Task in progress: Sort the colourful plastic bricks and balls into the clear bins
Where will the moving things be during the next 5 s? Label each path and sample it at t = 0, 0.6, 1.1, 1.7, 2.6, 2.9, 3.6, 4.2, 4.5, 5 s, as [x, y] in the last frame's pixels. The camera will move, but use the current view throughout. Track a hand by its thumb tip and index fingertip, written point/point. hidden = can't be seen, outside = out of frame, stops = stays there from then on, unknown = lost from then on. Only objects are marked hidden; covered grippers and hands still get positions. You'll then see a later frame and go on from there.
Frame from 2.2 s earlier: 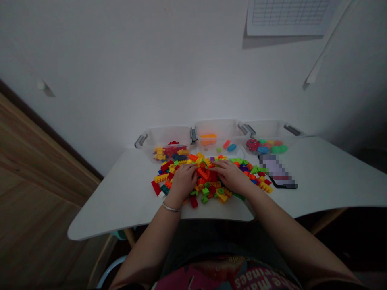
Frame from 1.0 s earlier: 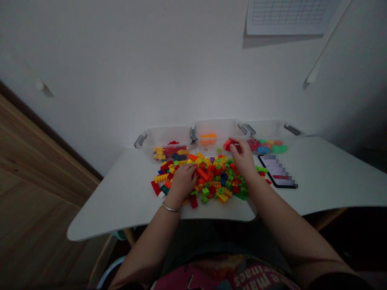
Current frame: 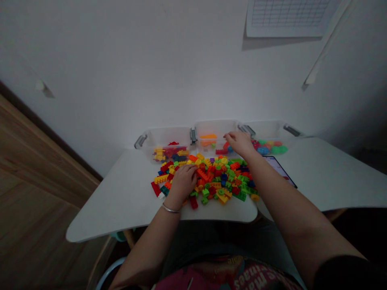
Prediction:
yellow wheel piece: hidden [225, 160] [229, 160] [221, 175] [219, 167] [182, 136] [189, 150] stops
left hand: [195, 174]/[199, 169] [197, 174]/[201, 169] [198, 174]/[201, 168] [197, 171]/[201, 166] [213, 169]/[215, 164] [181, 140]/[180, 136] [182, 141]/[182, 144] [202, 162]/[209, 158] stops
right hand: [226, 135]/[226, 139] [228, 160]/[223, 158] [226, 161]/[225, 157] [221, 179]/[221, 173] [224, 182]/[223, 177] [227, 186]/[223, 182] stops

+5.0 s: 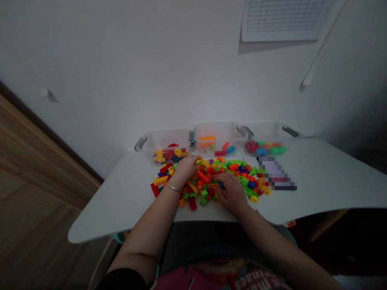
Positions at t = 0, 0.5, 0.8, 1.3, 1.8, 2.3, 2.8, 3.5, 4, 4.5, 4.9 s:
yellow wheel piece: [198, 161] [172, 139] [172, 144] [171, 150] [171, 156] stops
small yellow piece: hidden hidden hidden hidden hidden hidden hidden [217, 182] [248, 151] [260, 136] hidden
left hand: [197, 163]/[201, 159] [175, 142]/[173, 135] [172, 146]/[171, 146] [174, 147]/[176, 145] [185, 164]/[187, 163] [186, 166]/[188, 165] [206, 177]/[208, 169] [207, 177]/[209, 169] [201, 172]/[203, 167] [200, 172]/[201, 170] [200, 172]/[200, 171]
right hand: [219, 186]/[213, 181] [220, 187]/[214, 182] [220, 187]/[214, 182] [219, 187]/[214, 183] [219, 187]/[214, 183] [218, 186]/[213, 183] [216, 185]/[210, 178] [216, 182]/[212, 180] [248, 154]/[245, 150] [264, 137]/[261, 136] [262, 139]/[261, 140]

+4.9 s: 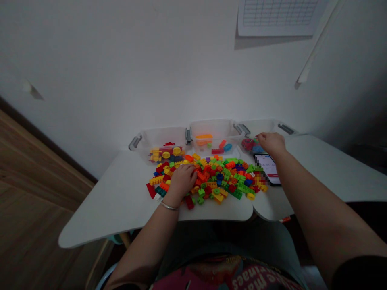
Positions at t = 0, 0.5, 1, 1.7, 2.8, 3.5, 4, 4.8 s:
small lime green brick: [201, 193] [201, 193] [202, 192] [202, 190] [227, 127] [198, 154] stops
right hand: [260, 136]/[259, 138] [244, 141]/[240, 139] [201, 199]/[197, 191] [203, 190]/[200, 188] [225, 129]/[225, 124] [213, 137]/[213, 142] [209, 157]/[206, 156] [206, 190]/[206, 186]

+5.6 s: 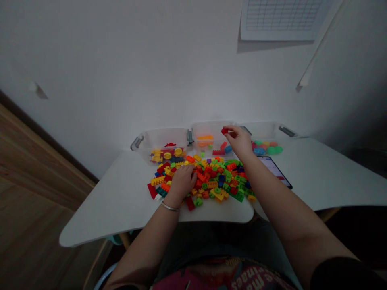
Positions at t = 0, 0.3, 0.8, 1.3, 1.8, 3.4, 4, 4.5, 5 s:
small red brick: [225, 131] [216, 139] [208, 151] stops
long orange brick: [201, 176] [201, 176] [201, 176] [201, 176] [211, 172] [220, 144] [219, 148] stops
right hand: [226, 134]/[223, 128] [220, 138]/[213, 137] [212, 139]/[213, 140] [219, 143]/[215, 140] [208, 174]/[208, 171] [225, 136]/[221, 136] [225, 135]/[221, 135] [206, 161]/[203, 159] [204, 168]/[205, 166]

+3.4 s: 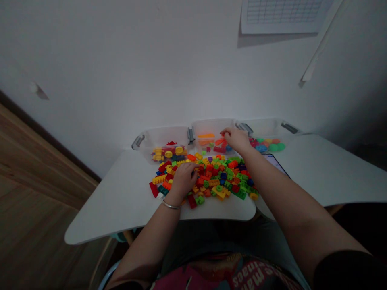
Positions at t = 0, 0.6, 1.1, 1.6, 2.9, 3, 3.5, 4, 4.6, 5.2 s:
orange brick: hidden hidden hidden [206, 164] [226, 133] [226, 134] [217, 145] stops
right hand: [226, 133]/[221, 133] [225, 133]/[222, 132] [206, 158]/[204, 157] [205, 166]/[205, 163] [228, 133]/[222, 131] [227, 133]/[222, 134] [223, 134]/[221, 135] [206, 159]/[205, 155] [204, 161]/[208, 157] [203, 156]/[202, 152]

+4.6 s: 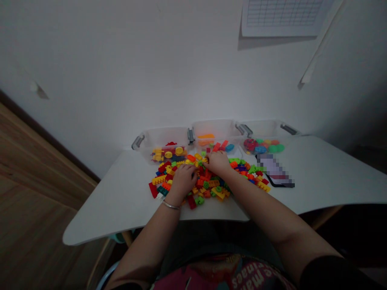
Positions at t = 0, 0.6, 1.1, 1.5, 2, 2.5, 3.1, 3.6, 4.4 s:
yellow brick: [205, 161] [203, 156] [226, 130] [224, 149] stops
long orange brick: hidden hidden hidden hidden hidden hidden hidden [209, 166] [222, 133]
right hand: [203, 163]/[207, 159] [202, 158]/[201, 154] [224, 131]/[224, 128] [227, 135]/[224, 137] [225, 136]/[223, 137] [222, 166]/[220, 162] [210, 169]/[209, 164] [209, 169]/[209, 164] [221, 133]/[225, 132]

